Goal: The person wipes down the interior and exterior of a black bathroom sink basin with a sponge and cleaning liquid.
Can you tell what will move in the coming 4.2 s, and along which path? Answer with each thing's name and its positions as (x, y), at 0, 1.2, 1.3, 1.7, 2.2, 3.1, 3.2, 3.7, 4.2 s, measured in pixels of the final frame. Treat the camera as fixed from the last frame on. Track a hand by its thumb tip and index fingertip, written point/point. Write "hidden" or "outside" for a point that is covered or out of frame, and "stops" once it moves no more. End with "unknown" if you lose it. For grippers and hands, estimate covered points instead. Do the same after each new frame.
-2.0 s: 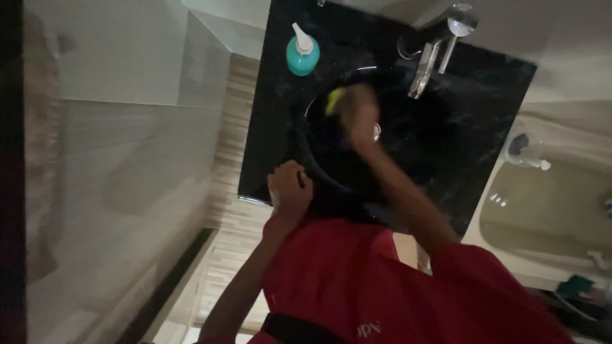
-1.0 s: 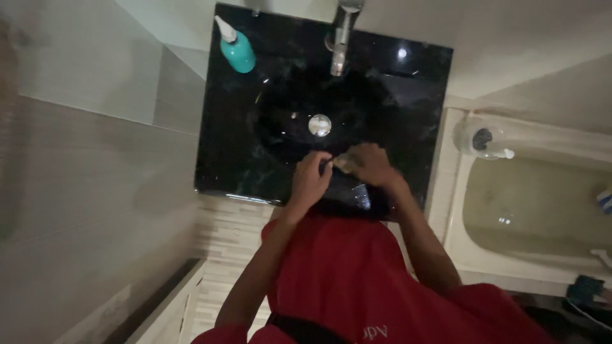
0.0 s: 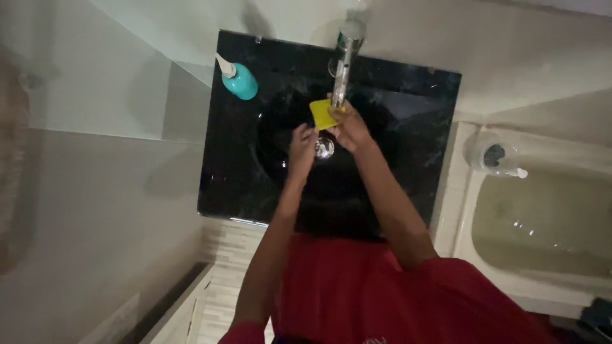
yellow and green sponge: (324, 114) (355, 104) (357, 104) (352, 101) (356, 101) (364, 101) (373, 94) (330, 106) (277, 144)
chrome faucet lever: (349, 48) (349, 48) (349, 48) (349, 48) (357, 47) (337, 55) stops
left hand: (315, 132)/(306, 123) (342, 79)/(353, 90) (344, 74)/(355, 87) (343, 97)/(336, 89) (362, 60)/(352, 30) (301, 160)/(297, 148) (295, 175)/(292, 167) (285, 191)/(281, 178) (271, 193)/(267, 180)
right hand: (330, 109)/(328, 96) (355, 106)/(352, 90) (359, 107)/(361, 89) (357, 99)/(354, 92) (346, 99)/(329, 91) (370, 100)/(374, 90) (374, 100)/(375, 85) (333, 119)/(333, 98) (283, 151)/(278, 129)

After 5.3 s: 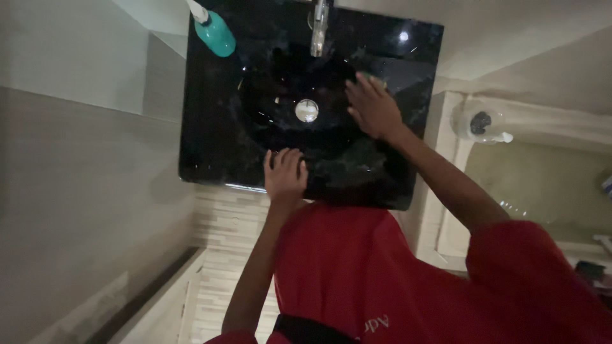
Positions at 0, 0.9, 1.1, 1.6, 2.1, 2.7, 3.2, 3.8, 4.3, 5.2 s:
yellow and green sponge: (377, 85) (307, 155) (282, 138) (232, 103) (243, 67) (278, 53) (263, 141) (300, 145) (342, 123) (259, 123)
left hand: (303, 161)/(298, 152) (274, 152)/(273, 140) (252, 146)/(253, 136) (196, 130)/(193, 110) (201, 124)/(194, 105) (199, 121)/(193, 104) (193, 123)/(189, 108) (303, 147)/(297, 132) (341, 134)/(339, 118) (267, 128)/(252, 109)
right hand: (345, 113)/(347, 90) (305, 165)/(298, 145) (310, 121)/(320, 103) (225, 105)/(244, 85) (242, 74)/(248, 52) (275, 54)/(288, 32) (262, 144)/(272, 144) (297, 148)/(293, 137) (369, 120)/(370, 105) (370, 125)/(370, 109)

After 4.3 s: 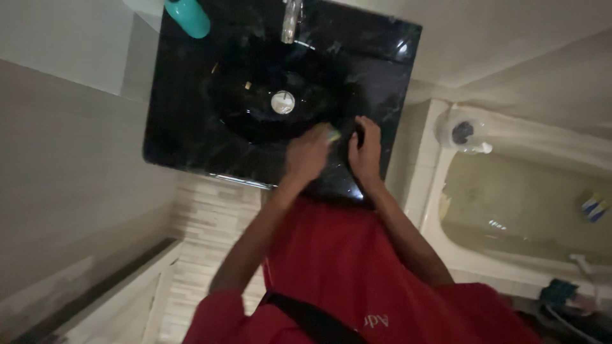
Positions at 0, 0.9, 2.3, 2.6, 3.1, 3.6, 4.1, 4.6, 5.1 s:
yellow and green sponge: (328, 135) (244, 126) (325, 149) (340, 73) (335, 66) (362, 109) (343, 99) (310, 141) (237, 145)
left hand: (325, 145)/(325, 129) (251, 132)/(237, 110) (332, 161)/(321, 140) (363, 81)/(332, 68) (362, 71)/(325, 63) (378, 124)/(351, 104) (363, 109)/(333, 94) (302, 151)/(299, 130) (203, 130)/(204, 116)
right hand: (354, 134)/(357, 120) (355, 140)/(356, 123) (375, 132)/(377, 120) (378, 133)/(380, 121) (382, 135)/(383, 122) (388, 136)/(394, 121) (373, 130)/(378, 115) (318, 143)/(313, 126) (247, 155)/(241, 139)

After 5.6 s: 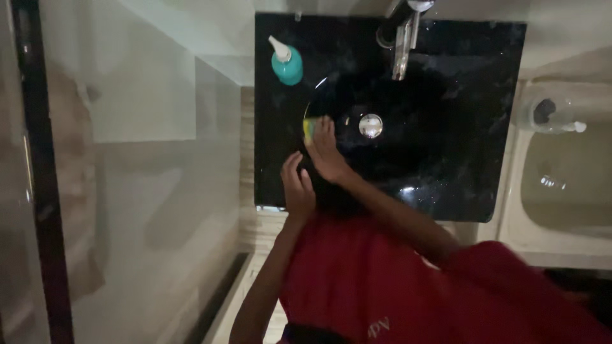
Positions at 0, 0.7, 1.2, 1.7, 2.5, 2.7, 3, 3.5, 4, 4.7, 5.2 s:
yellow and green sponge: (312, 130) (337, 174) (379, 168) (394, 165) (363, 82) (400, 97) (304, 140) (374, 172) (471, 144) (498, 121) (361, 100)
left hand: (305, 170)/(300, 155) (308, 175)/(303, 161) (327, 171)/(314, 159) (360, 177)/(341, 160) (295, 176)/(287, 160) (295, 177)/(287, 162) (298, 179)/(290, 163) (349, 181)/(335, 162) (471, 176)/(458, 151) (538, 146)/(494, 128) (376, 69)/(359, 101)
right hand: (307, 149)/(303, 133) (345, 182)/(345, 166) (351, 179)/(360, 167) (373, 183)/(370, 163) (348, 85)/(374, 89) (381, 74)/(401, 91) (303, 167)/(300, 153) (370, 181)/(373, 174) (469, 174)/(461, 149) (532, 143)/(533, 117) (534, 135)/(551, 108)

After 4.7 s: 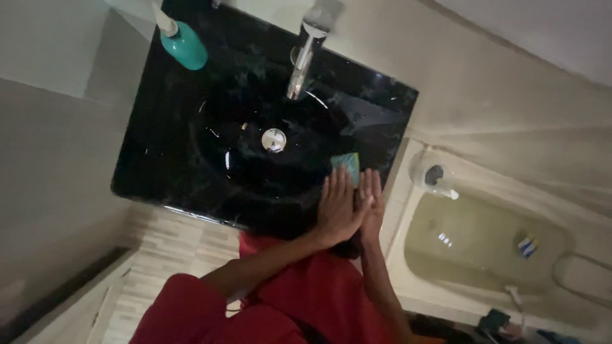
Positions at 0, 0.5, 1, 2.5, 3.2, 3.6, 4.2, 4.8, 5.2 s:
yellow and green sponge: (346, 167) (233, 109) (295, 178) (247, 72) (234, 183) (314, 170) (314, 109) (266, 171) (189, 137)
left hand: (369, 199)/(345, 173) (249, 82)/(235, 110) (303, 196)/(288, 174) (165, 156)/(156, 133) (233, 199)/(226, 179) (332, 194)/(310, 162) (347, 121)/(308, 107) (259, 185)/(264, 180) (169, 161)/(165, 139)
right hand: (366, 195)/(377, 172) (367, 188)/(386, 168) (357, 185)/(370, 165) (221, 87)/(236, 73) (302, 195)/(301, 181) (338, 196)/(342, 182) (375, 202)/(374, 189) (266, 179)/(269, 174) (185, 156)/(198, 136)

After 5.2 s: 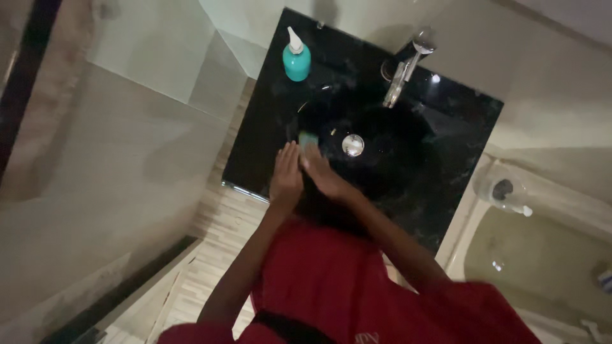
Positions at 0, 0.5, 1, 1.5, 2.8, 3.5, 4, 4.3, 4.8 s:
yellow and green sponge: (308, 144) (302, 144) (367, 114) (306, 142) (325, 177) (374, 186) (401, 199) (381, 200) (424, 193)
left hand: (294, 165)/(294, 145) (286, 162)/(283, 143) (289, 160)/(286, 142) (292, 167)/(290, 148) (321, 175)/(317, 161) (316, 179)/(312, 165) (328, 183)/(320, 169) (354, 195)/(345, 180) (392, 201)/(387, 181)
right hand: (307, 161)/(312, 143) (296, 166)/(306, 144) (338, 105)/(360, 108) (302, 154)/(305, 146) (327, 175)/(322, 171) (341, 181)/(347, 174) (362, 205)/(371, 194) (354, 208)/(354, 194) (391, 211)/(397, 194)

